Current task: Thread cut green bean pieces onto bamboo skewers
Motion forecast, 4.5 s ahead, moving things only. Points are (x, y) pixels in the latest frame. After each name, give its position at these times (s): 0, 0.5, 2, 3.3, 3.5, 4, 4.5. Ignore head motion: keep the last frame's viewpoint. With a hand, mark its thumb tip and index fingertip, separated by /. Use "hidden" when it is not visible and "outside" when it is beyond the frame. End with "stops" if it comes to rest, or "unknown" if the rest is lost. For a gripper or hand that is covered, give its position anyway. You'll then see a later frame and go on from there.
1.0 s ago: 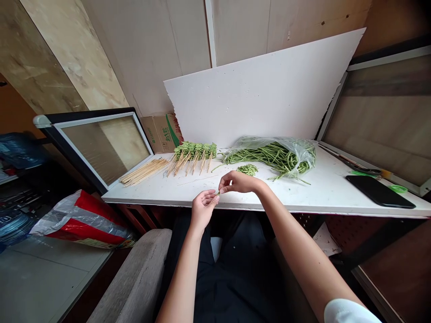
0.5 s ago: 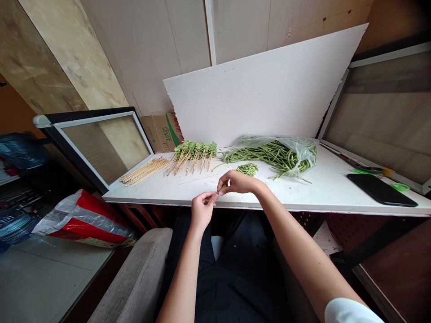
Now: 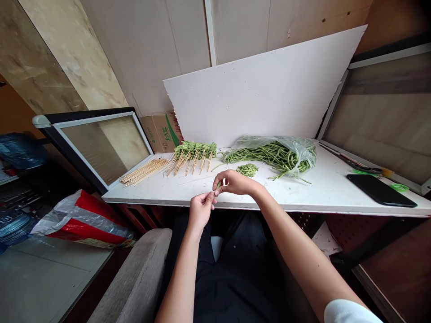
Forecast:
green bean, snapped short: (215, 192) (216, 198) (208, 196) (203, 192) (203, 194) (208, 200) (209, 201)
left hand: (215, 190)/(217, 199) (220, 195)/(221, 198) (206, 189)/(207, 198) (205, 189)/(207, 194) (205, 188)/(207, 190) stops
right hand: (214, 194)/(214, 191) (217, 193)/(215, 195) (202, 184)/(203, 189) (206, 176)/(207, 180) (217, 167)/(219, 170) (234, 183)/(233, 182) (232, 185)/(234, 183)

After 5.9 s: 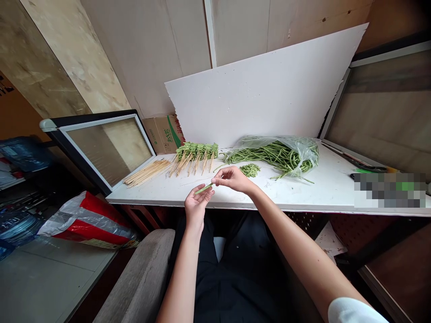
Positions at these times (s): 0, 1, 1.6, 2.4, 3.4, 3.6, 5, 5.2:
green bean, snapped short: (205, 188) (207, 194) (207, 195) (216, 198) (211, 195) (212, 196) (205, 198) (204, 200)
left hand: (211, 190)/(204, 186) (207, 189)/(207, 185) (205, 194)/(208, 195) (216, 196)/(218, 203) (211, 197)/(209, 197) (213, 198)/(211, 203) (203, 196)/(201, 196) (203, 197)/(201, 197)
right hand: (213, 184)/(214, 184) (207, 190)/(208, 188) (212, 191)/(207, 194) (215, 197)/(215, 197) (213, 195)/(211, 195) (213, 196)/(211, 195) (240, 171)/(241, 174) (239, 170)/(240, 173)

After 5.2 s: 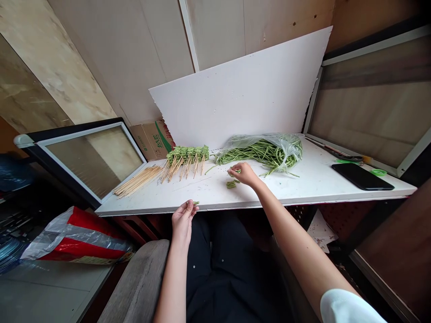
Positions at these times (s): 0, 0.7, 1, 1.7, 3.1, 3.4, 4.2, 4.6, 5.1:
green bean, snapped short: (195, 204) (192, 207) (189, 208) (188, 204) (193, 200) (191, 202) (193, 202) (201, 194) (203, 193)
left hand: (193, 201)/(192, 201) (189, 207)/(187, 206) (186, 207)/(184, 206) (185, 203)/(183, 203) (195, 200)/(192, 198) (195, 203)/(192, 202) (194, 197)/(195, 199) (205, 191)/(203, 189) (207, 193)/(207, 192)
right hand: (228, 171)/(229, 174) (218, 183)/(220, 183) (219, 182)/(221, 184) (217, 179)/(219, 182) (200, 194)/(193, 199) (199, 197)/(192, 203) (212, 168)/(212, 170) (232, 178)/(229, 177) (206, 192)/(207, 193)

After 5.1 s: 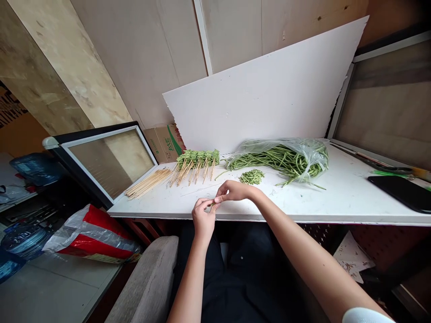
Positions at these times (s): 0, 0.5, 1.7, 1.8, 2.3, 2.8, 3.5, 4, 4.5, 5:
green bean, snapped short: (213, 202) (225, 191) (214, 185) (215, 187) (215, 192) (215, 188) (214, 181) (214, 181) (213, 181) (212, 183)
bamboo skewer: (197, 190) (206, 188) (183, 199) (187, 200) (181, 201) (186, 199) (191, 195) (196, 195) stops
left hand: (217, 202)/(217, 201) (200, 196)/(199, 192) (174, 217)/(175, 214) (176, 217)/(176, 215) (175, 219)/(176, 217) (176, 215)/(178, 214) (182, 209)/(187, 205) stops
right hand: (216, 202)/(217, 202) (222, 194)/(224, 194) (215, 185)/(218, 190) (215, 186)/(219, 190) (215, 190)/(217, 192) (215, 184)/(218, 186) (217, 179)/(218, 181) (215, 182)/(215, 181) (214, 184)/(214, 182) (214, 185)/(213, 184)

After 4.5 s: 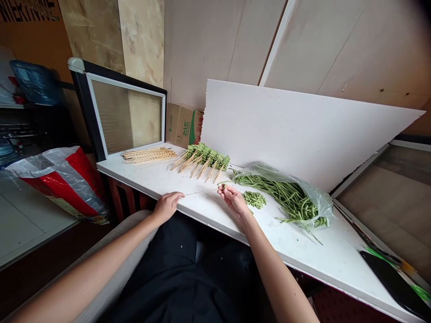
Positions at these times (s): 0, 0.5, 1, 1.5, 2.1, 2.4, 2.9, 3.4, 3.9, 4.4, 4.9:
green bean, snapped short: (223, 186) (222, 188) (221, 188) (221, 188) (239, 185) (245, 181) (245, 181) (243, 181) (241, 183) (224, 188) (223, 189)
bamboo skewer: (197, 192) (197, 193) (198, 193) (198, 193) (216, 185) (220, 185) (218, 187) (218, 187) (217, 187) (213, 191) (213, 191)
left hand: (176, 199)/(184, 197) (175, 200)/(183, 198) (172, 201)/(183, 198) (173, 201)/(183, 198) (196, 187)/(201, 189) (203, 188)/(204, 189) (204, 191)/(201, 195) (203, 191)/(200, 195) (200, 192)/(200, 195) (203, 193)/(202, 197) (204, 193)/(203, 197)
right hand: (224, 189)/(222, 187) (224, 191)/(222, 189) (224, 190)/(221, 189) (224, 191)/(221, 189) (240, 184)/(240, 183) (245, 181)/(246, 179) (244, 181)/(244, 180) (242, 181)/(242, 180) (242, 182)/(240, 181) (223, 189)/(221, 190) (223, 189)/(221, 191)

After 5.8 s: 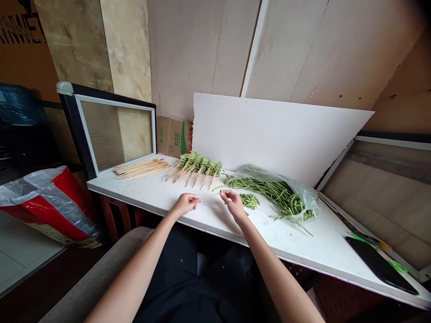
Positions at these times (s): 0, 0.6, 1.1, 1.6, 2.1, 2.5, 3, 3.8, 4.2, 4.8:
cut green bean piece: hidden hidden (244, 212) (240, 206) (245, 205) (239, 190) (237, 191) (239, 190) (238, 190) hidden
right hand: (220, 192)/(220, 195) (218, 194)/(217, 196) (233, 190)/(231, 189) (240, 208)/(239, 208) (244, 210)/(243, 209) (240, 189)/(236, 189) (238, 190)/(234, 191) (240, 189)/(236, 189) (238, 187)/(236, 186) unknown

